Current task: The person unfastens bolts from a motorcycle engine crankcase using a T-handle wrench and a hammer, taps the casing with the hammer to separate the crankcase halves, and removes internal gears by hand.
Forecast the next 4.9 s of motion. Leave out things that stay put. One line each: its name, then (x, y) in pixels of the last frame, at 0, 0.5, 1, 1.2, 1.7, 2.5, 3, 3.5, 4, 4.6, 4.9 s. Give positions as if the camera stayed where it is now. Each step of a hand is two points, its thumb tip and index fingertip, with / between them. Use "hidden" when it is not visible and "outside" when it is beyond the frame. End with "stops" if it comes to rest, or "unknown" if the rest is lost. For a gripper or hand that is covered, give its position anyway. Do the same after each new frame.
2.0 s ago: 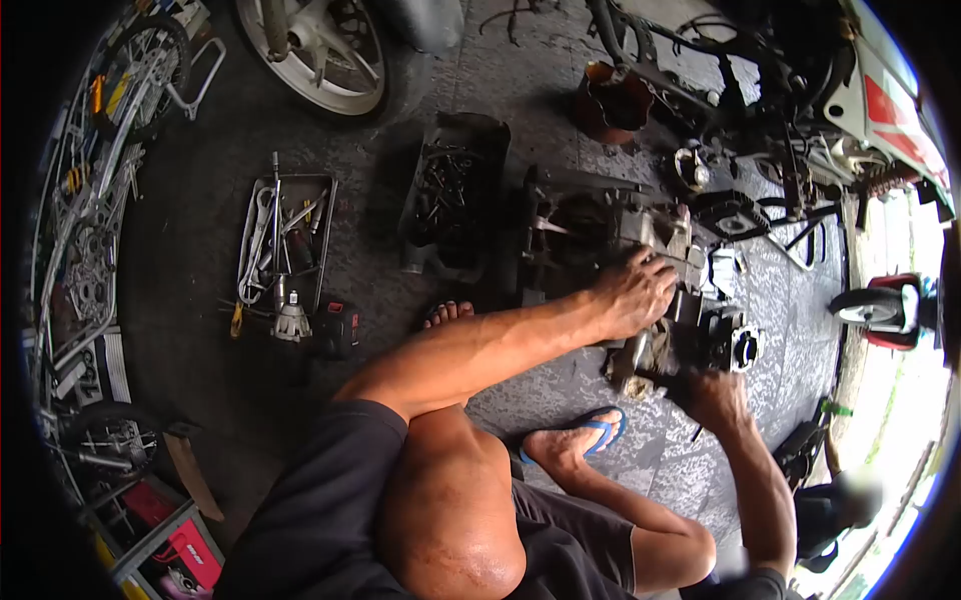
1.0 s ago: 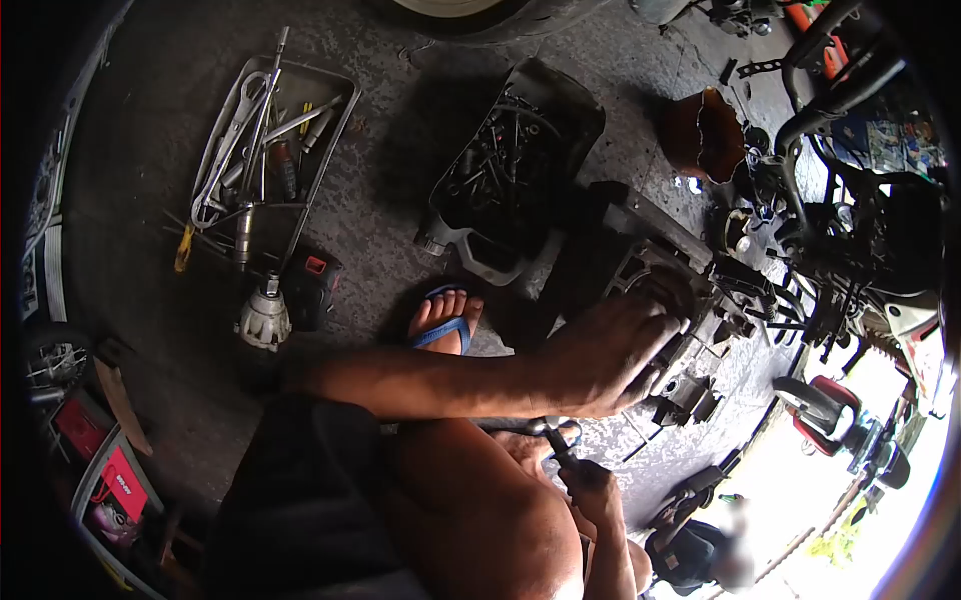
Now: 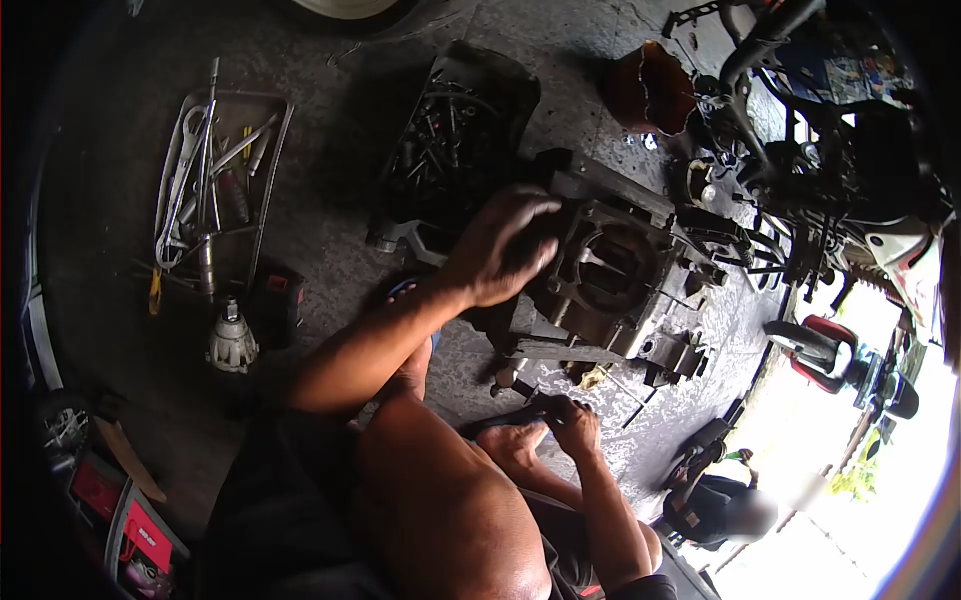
ball-peen hammer: (522, 387) (545, 390) (545, 390) (545, 390) (545, 390) (529, 379) (538, 412) (654, 401) (635, 336) (667, 324) (652, 326)
crankcase half with crankshaft: (613, 309) (615, 309) (606, 322) (617, 341) (581, 349) (593, 334) (599, 355) (596, 350) stops
crankcase half with gears: (638, 252) (645, 249) (637, 264) (654, 279) (658, 301) (645, 301) (640, 333) (640, 304) (622, 292) (618, 299) (611, 300)
left hand: (556, 251)/(553, 207) (598, 250)/(599, 191) (616, 227)/(609, 220) (652, 256)/(637, 244) (729, 311)/(697, 279) (685, 337)/(676, 296) (679, 376)/(668, 320) (629, 324)/(645, 272) (612, 285)/(642, 257) stops
right hand: (545, 412)/(552, 406) (691, 377)/(705, 353) (696, 355)/(691, 334) (707, 361)/(699, 340) (667, 351)/(665, 328) (527, 396)/(545, 368) (532, 427)/(542, 415) (634, 477)/(646, 448) (645, 404)/(654, 385) (645, 411)/(658, 380) (647, 406)/(653, 371)

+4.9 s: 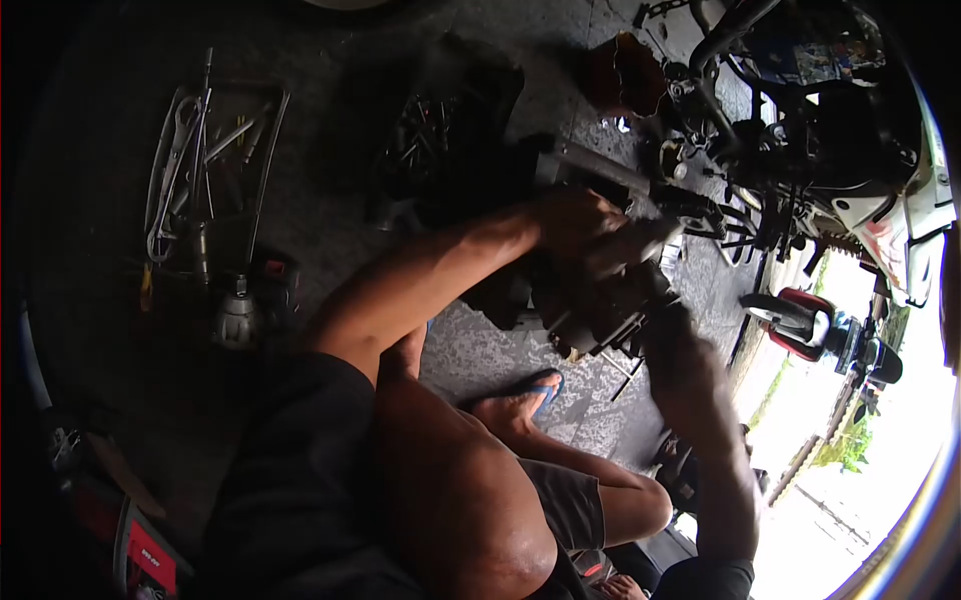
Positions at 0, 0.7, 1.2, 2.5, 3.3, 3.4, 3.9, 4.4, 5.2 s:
ball-peen hammer: (646, 270) (626, 292) (625, 295) (601, 412) (617, 361) stops
crankcase half with crankshaft: (592, 313) (589, 320) (588, 321) (603, 325) (604, 315) (616, 316) (624, 315) (621, 315) (585, 319)
crankcase half with gears: (598, 267) (637, 268) (638, 270) (631, 274) (628, 250) (638, 251) (640, 245) (638, 241) (601, 242)
left hand: (602, 252)/(627, 227) (602, 249)/(627, 227) (601, 250)/(629, 223) (609, 267)/(629, 227) (584, 255)/(565, 246) (602, 263)/(575, 247) (610, 268)/(579, 249) (624, 262)/(589, 238) (602, 258)/(573, 245)
right hand: (647, 348)/(648, 317) (644, 352)/(650, 331) (646, 354)/(649, 334) (625, 443)/(621, 435) (691, 306)/(677, 303) (693, 315)/(679, 313) (710, 318)/(687, 333) (713, 319)/(691, 325) (645, 234)/(628, 253)

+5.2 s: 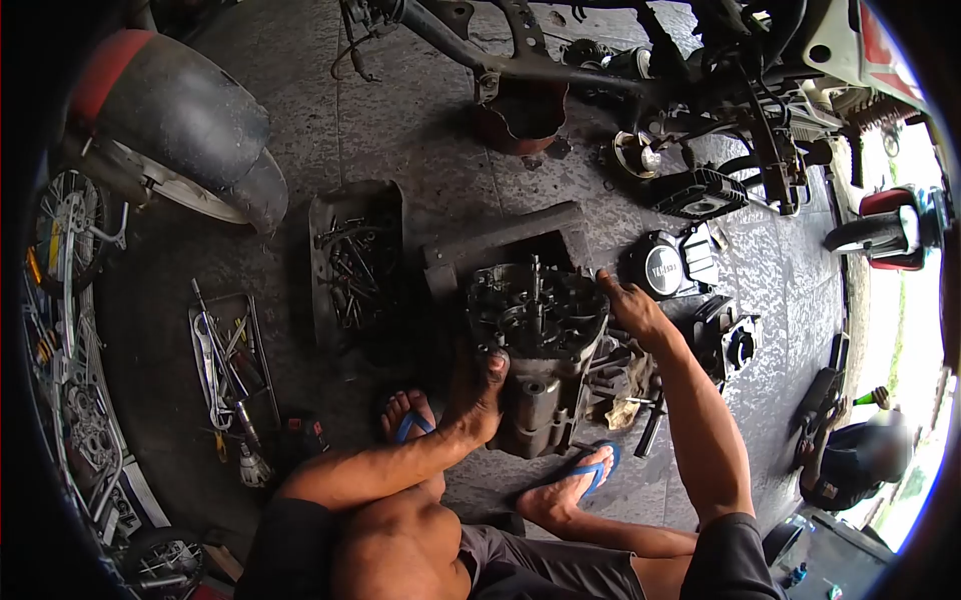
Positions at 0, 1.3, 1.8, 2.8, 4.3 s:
ball-peen hammer: (652, 423) (652, 423) (652, 423) (652, 423) (675, 396)
crankcase half with crankshaft: (544, 412) (546, 429) (532, 471) (528, 433) (536, 399)
crankcase half with gears: (538, 318) (548, 328) (538, 354) (542, 332) (546, 306)
left hand: (498, 357)/(497, 340) (550, 395)/(508, 336) (535, 420)/(504, 367) (431, 311)/(494, 320) (514, 318)/(496, 258)
right hand: (602, 275)/(610, 299) (618, 290)/(589, 307) (636, 294)/(615, 318) (670, 326)/(650, 364) (671, 413)/(679, 417)

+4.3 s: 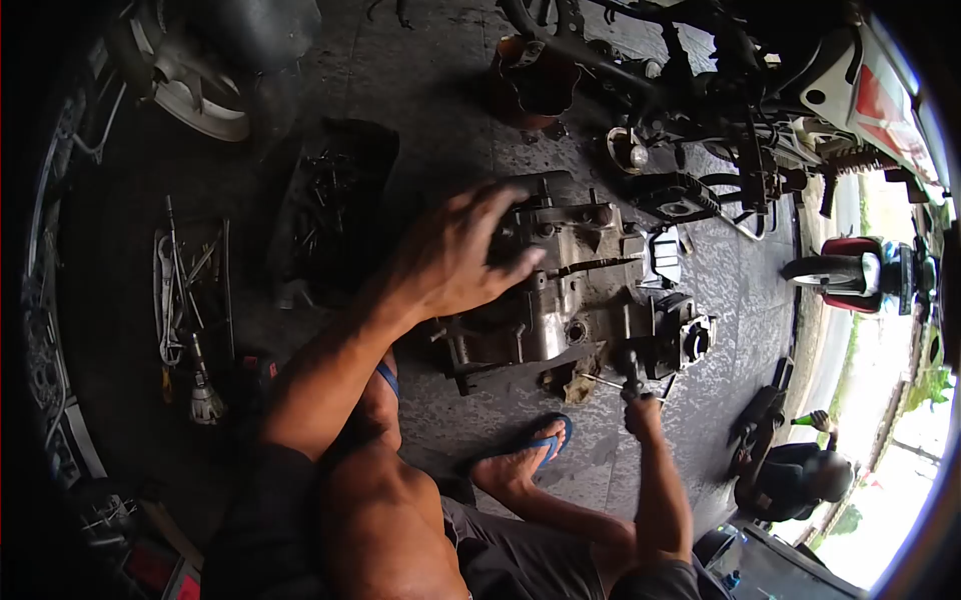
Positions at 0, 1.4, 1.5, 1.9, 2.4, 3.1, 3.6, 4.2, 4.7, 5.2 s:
ball-peen hammer: (634, 376) (690, 299) (688, 340) (602, 441) stops
crankcase half with crankshaft: (548, 322) (537, 336) (527, 338) (538, 338) (544, 332) (542, 329) (547, 287) (540, 270) (538, 270) (526, 280)
crankcase half with gears: (559, 243) (566, 260) (553, 258) (544, 243) (547, 241) (537, 230) (559, 192) (566, 198) (561, 192) (547, 196)
left hand: (528, 250)/(521, 192) (584, 230)/(570, 212) (588, 235)/(571, 211) (530, 214)/(518, 186) (404, 281)/(410, 274) (457, 308)/(447, 274) (430, 205)/(433, 214) (433, 194)/(427, 219) (434, 193)/(422, 231) (405, 208)/(404, 235)
right hand: (626, 394)/(633, 399) (709, 345)/(718, 345) (696, 372)/(701, 387) (595, 457)/(599, 460) (684, 299)/(659, 284) (644, 296)/(635, 274) (656, 259)/(652, 237) (646, 252)/(615, 261) (620, 274)/(624, 245) (611, 277)/(619, 255)

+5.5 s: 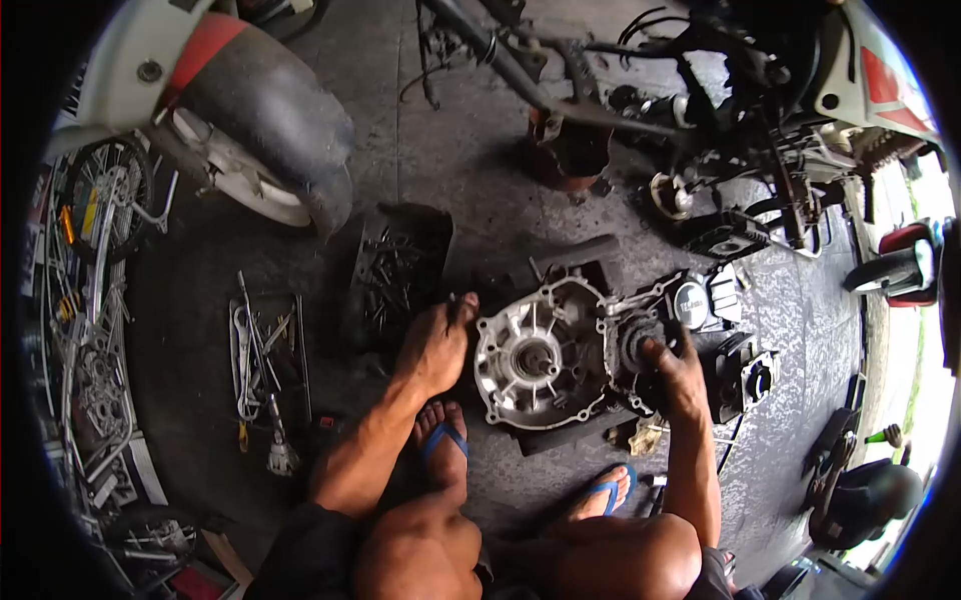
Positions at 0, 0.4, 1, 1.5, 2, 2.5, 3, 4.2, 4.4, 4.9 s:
ball-peen hammer: (658, 490) (658, 490) (658, 490) (658, 490) (660, 490) (700, 474) (733, 313) (755, 325) (722, 396) (676, 494)
crankcase half with crankshaft: (566, 355) (578, 359) (633, 378) (614, 410) (604, 412) (614, 405) (612, 408) (589, 431) (578, 445) (567, 438)
crankcase half with gears: (571, 276) (585, 280) (615, 280) (597, 323) (591, 324) (606, 316) (605, 317) (598, 330) (595, 335) (587, 334)
left hand: (468, 300)/(468, 320) (487, 302)/(481, 300) (523, 377)/(529, 362) (521, 430)/(518, 386) (502, 383)/(504, 384) (496, 380)/(501, 381) (492, 377)/(496, 379) (482, 353)/(485, 370) (478, 352)/(481, 376) (440, 392)/(479, 382)
right hand: (650, 343)/(664, 317) (672, 342)/(684, 319) (744, 326)/(719, 306) (718, 355)/(712, 335) (648, 494)/(655, 494) (693, 488)/(699, 490) (779, 349)/(788, 340) (777, 385)/(784, 374) (761, 420)/(773, 405) (668, 499)/(669, 505)

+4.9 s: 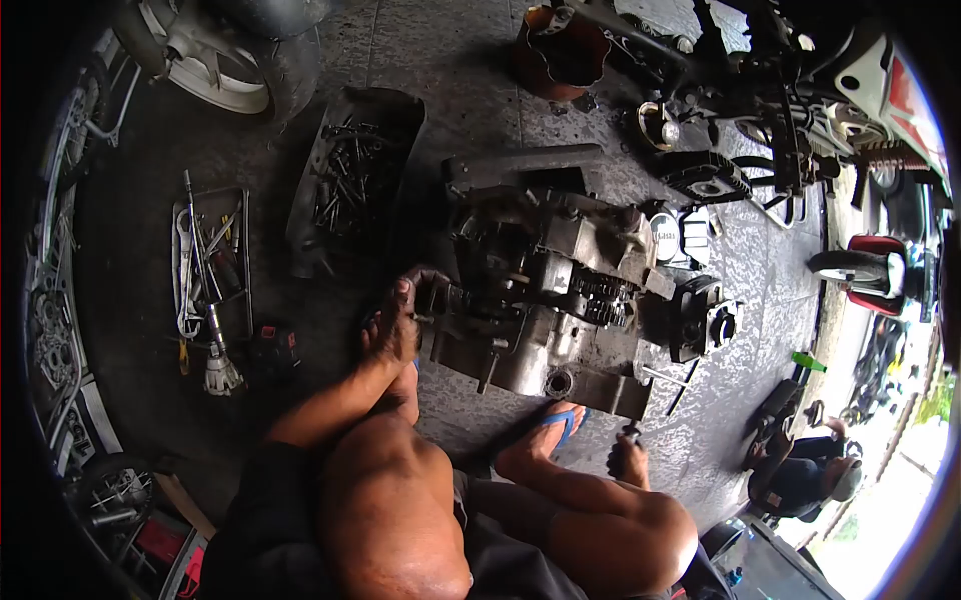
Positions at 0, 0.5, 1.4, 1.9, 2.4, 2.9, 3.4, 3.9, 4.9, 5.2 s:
ball-peen hammer: (632, 429) (625, 435) (612, 446) stops
crankcase half with crankshaft: (538, 351) (586, 365) (563, 295) (595, 313) (555, 465) (655, 502) (712, 431) (705, 430) (716, 444) (716, 444)
crankcase half with gears: (559, 243) (556, 228) (570, 220) stops
left hand: (396, 288)/(439, 282) (455, 328)/(453, 279) (476, 177)/(504, 199) (469, 202)/(495, 210) (498, 374)/(498, 379) (560, 384)/(569, 383) (548, 403)/(544, 396) (569, 417)/(560, 401) (569, 292)/(561, 266) (572, 276)/(559, 262)
right hand: (623, 434)/(623, 440) (615, 395)/(662, 339) (708, 274)/(694, 262) (738, 299)/(736, 290) (676, 450)/(691, 431) (671, 532)/(707, 497) (695, 449)/(718, 423) (675, 450)/(706, 425) (671, 467)/(695, 445) (676, 403)/(689, 384)

